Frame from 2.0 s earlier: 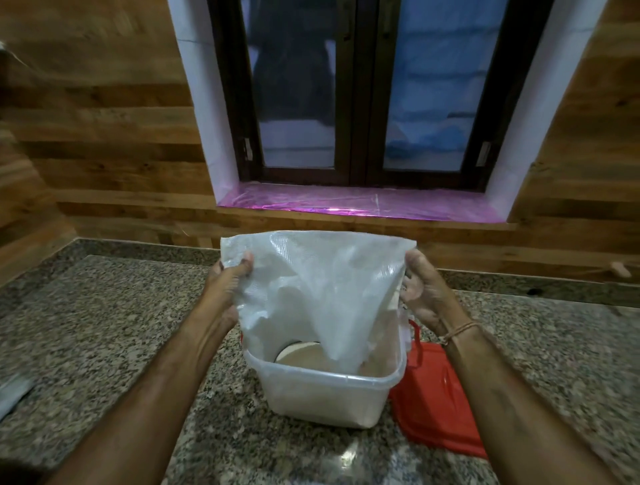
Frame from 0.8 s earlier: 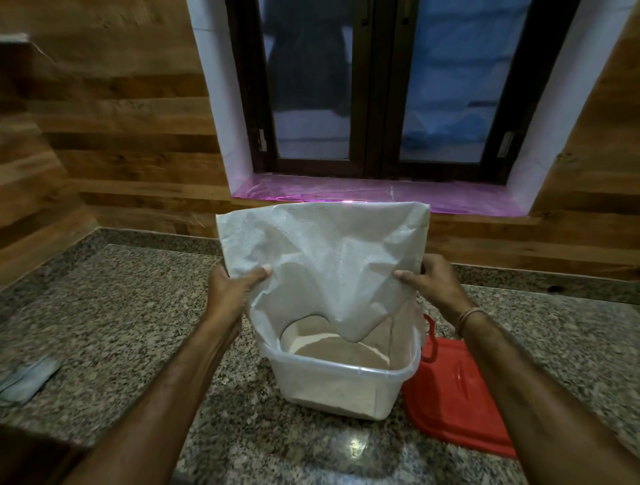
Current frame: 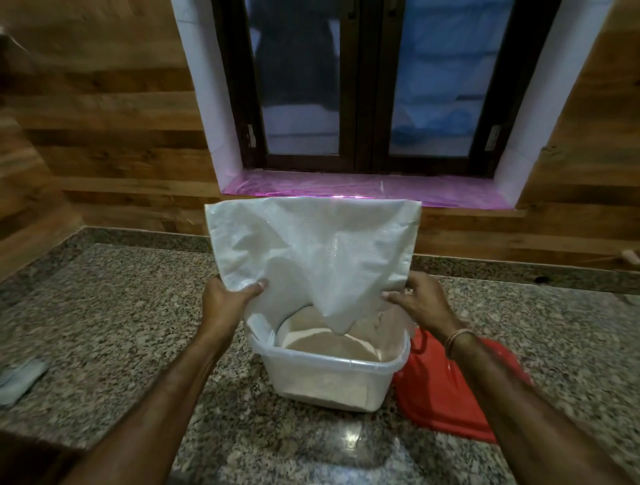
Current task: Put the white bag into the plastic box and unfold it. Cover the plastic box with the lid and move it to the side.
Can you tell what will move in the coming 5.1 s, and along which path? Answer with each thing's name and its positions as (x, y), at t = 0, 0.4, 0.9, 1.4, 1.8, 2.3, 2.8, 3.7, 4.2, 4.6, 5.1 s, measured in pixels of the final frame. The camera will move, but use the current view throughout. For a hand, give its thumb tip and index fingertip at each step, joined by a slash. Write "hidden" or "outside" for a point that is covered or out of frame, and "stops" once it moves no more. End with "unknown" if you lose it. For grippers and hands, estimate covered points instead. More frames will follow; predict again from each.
white woven plastic bag: (315, 258) (311, 258) (317, 264) (314, 248) (234, 245) (162, 352) (177, 369) (160, 359) stops
red plastic lid: (455, 385) (455, 385) (455, 385) (455, 385) (455, 385) (455, 385) (455, 385) (455, 385) (455, 385) (455, 380) (441, 370)
left hand: (266, 283)/(253, 273) (237, 268)/(243, 268) (255, 275)/(263, 271) (230, 250)/(242, 255) (140, 250)/(151, 256) (73, 359)/(72, 365) (83, 388)/(90, 371) (197, 289)/(189, 270) (409, 326)/(382, 286) (427, 322)/(410, 287) (423, 319)/(407, 285)
right hand: (381, 296)/(382, 281) (394, 269)/(389, 261) (378, 282)/(375, 272) (378, 249)/(374, 248) (284, 223)/(281, 224) (197, 332)/(202, 329) (223, 356)/(232, 350) (215, 281)/(226, 259) (437, 322)/(456, 307) (491, 389)/(538, 392) (487, 375)/(513, 385)

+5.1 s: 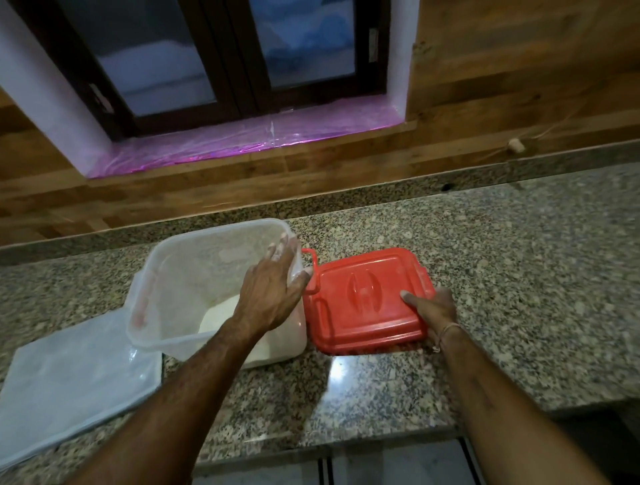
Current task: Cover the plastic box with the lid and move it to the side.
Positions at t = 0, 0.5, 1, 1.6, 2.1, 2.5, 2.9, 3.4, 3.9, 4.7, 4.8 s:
translucent plastic box: (216, 295) (216, 295) (216, 295) (216, 295) (216, 295) (216, 295) (216, 295) (234, 331) (261, 241) (268, 230) (268, 230)
red plastic lid: (367, 299) (412, 235) (238, 250) (227, 271) (227, 285) (224, 285) (223, 286) (227, 264) (251, 189) (254, 181) (254, 181)
left hand: (309, 266)/(294, 234) (302, 248)/(291, 232) (151, 244)/(146, 239) (147, 261)/(143, 253) (146, 276)/(151, 298) (146, 282)/(130, 293) (147, 280)/(137, 280) (156, 253)/(164, 275) (202, 175)/(204, 200) (168, 244)/(163, 257) (144, 288)/(132, 302)
right hand: (396, 295)/(422, 296) (467, 247)/(477, 236) (272, 240)/(297, 238) (256, 256)/(283, 253) (260, 274)/(304, 265) (262, 272)/(287, 264) (268, 267)/(293, 246) (263, 247)/(278, 261) (285, 173)/(297, 187) (297, 202)/(304, 217) (264, 253)/(282, 254)

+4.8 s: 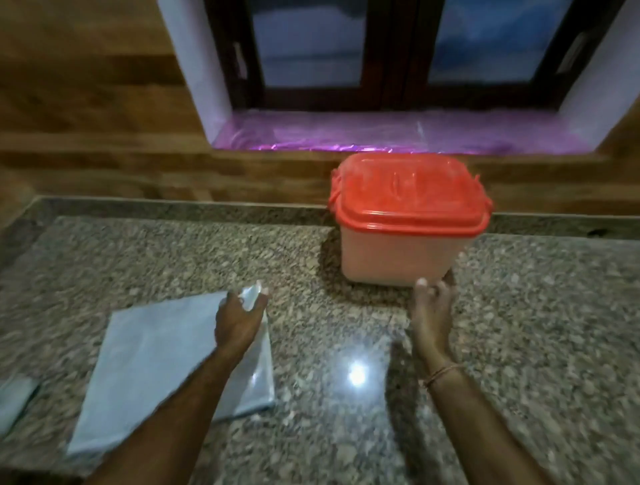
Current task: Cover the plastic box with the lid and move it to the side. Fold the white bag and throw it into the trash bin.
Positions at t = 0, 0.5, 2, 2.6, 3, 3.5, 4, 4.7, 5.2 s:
white woven plastic bag: (172, 362) (197, 358) (251, 309) (242, 377) (261, 391) (261, 403) (247, 356) (249, 378) (151, 413)
left hand: (268, 288)/(241, 296) (136, 395)/(76, 396) (170, 282)/(172, 295) (185, 394)/(158, 350) (217, 400)/(196, 352) (224, 379)/(219, 382) (199, 353)/(196, 362) (210, 404)/(193, 426) (96, 467)/(103, 467)
right hand: (420, 281)/(428, 283) (241, 376)/(267, 366) (303, 278)/(296, 293) (291, 394)/(305, 409) (301, 384)/(323, 381) (284, 388)/(280, 386) (273, 360)/(273, 366) (268, 388)/(282, 400) (177, 426)/(185, 417)

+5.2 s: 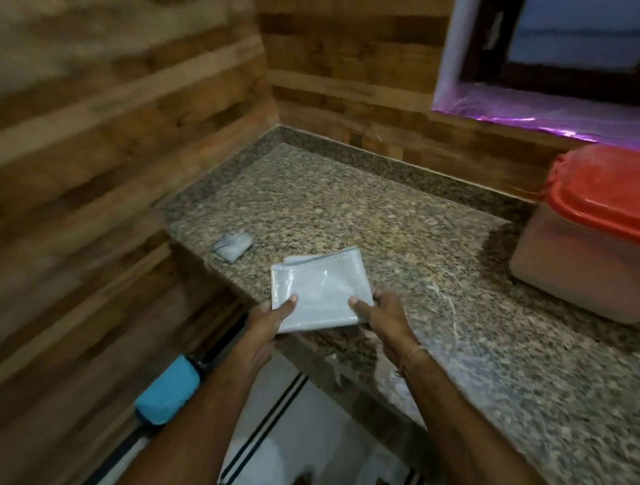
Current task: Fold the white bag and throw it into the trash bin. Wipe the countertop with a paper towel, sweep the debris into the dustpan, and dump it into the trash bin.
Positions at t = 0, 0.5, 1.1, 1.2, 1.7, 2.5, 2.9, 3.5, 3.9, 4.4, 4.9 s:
white woven plastic bag: (320, 291) (137, 378) (116, 414) (127, 415) (141, 417) (175, 398) (175, 398) (175, 398) (175, 398) hidden hidden
blue dustpan: (168, 390) (168, 390) (168, 390) (168, 390) (184, 384) (205, 387) (211, 371) (236, 340) (247, 335) (287, 391) (356, 447)
small white paper towel: (232, 246) (232, 246) (232, 246) (232, 246) (232, 246) (232, 246) (232, 246) (232, 246) (240, 244) (320, 296) (313, 296)
left hand: (298, 297)/(296, 302) (95, 400)/(95, 399) (89, 422)/(92, 433) (105, 425)/(106, 432) (121, 429)/(124, 436) (150, 400)/(143, 407) (168, 350)/(160, 341) (225, 268)/(218, 253) (241, 255)/(243, 240) (317, 311)/(327, 295) (305, 314)/(310, 294)
right hand: (349, 301)/(353, 300) (171, 374)/(182, 364) (156, 416)/(176, 408) (163, 418)/(186, 410) (186, 418)/(194, 421) (215, 402)/(222, 412) (218, 405)/(221, 414) (246, 360)/(244, 383) (250, 362)/(245, 382) (275, 436)/(265, 455) outside

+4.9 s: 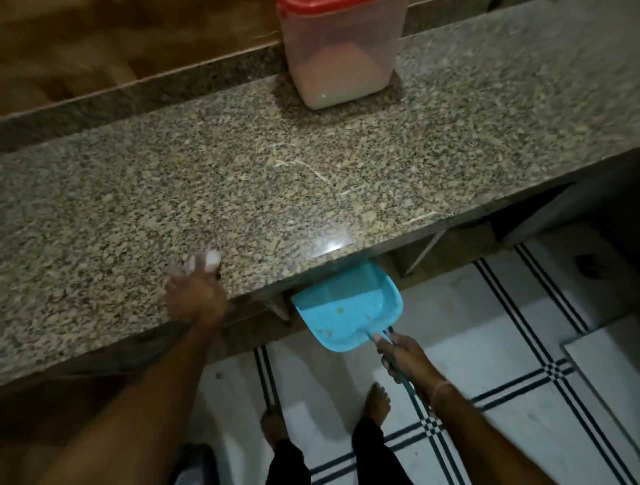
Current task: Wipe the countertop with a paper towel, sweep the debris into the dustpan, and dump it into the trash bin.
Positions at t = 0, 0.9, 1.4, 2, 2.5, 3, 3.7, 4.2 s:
blue dustpan: (349, 306) (384, 273) (359, 258) (360, 248) (381, 242) (397, 233) (425, 235) (456, 246)
small white paper towel: (203, 262) (316, 210) (229, 177) (260, 144) (312, 135) (367, 126) (345, 143) (406, 179)
left hand: (214, 280)/(198, 263) (319, 219)/(308, 206) (236, 183)/(224, 185) (258, 147)/(243, 151) unknown
right hand: (373, 333)/(382, 351) (400, 310)/(404, 324) (383, 300)/(386, 314) (386, 299)/(386, 312) (399, 299)/(397, 310) (411, 292)/(411, 306) (434, 301)/(434, 315) (462, 300)/(465, 314)

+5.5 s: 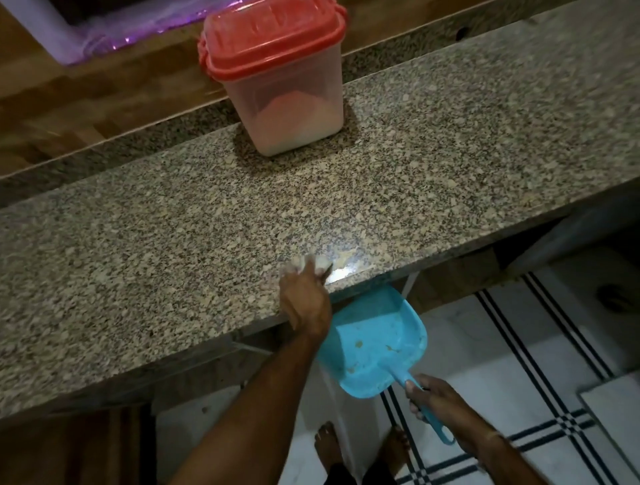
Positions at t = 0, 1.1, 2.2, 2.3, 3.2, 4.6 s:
blue dustpan: (373, 341) (413, 309) (426, 307) (427, 306) (397, 327) (382, 328)
small white paper towel: (313, 265) (325, 190) (443, 178) (460, 215) (371, 251) (377, 255)
left hand: (315, 277)/(310, 256) (321, 193)/(316, 193) (441, 180)/(448, 178) (458, 217)/(472, 216) (375, 250)/(376, 245) (375, 249)/(372, 259)
right hand: (405, 383)/(406, 398) (444, 352)/(441, 363) (449, 347)/(446, 364) (451, 350)/(449, 364) (434, 373)/(435, 388) (407, 368)/(404, 380)

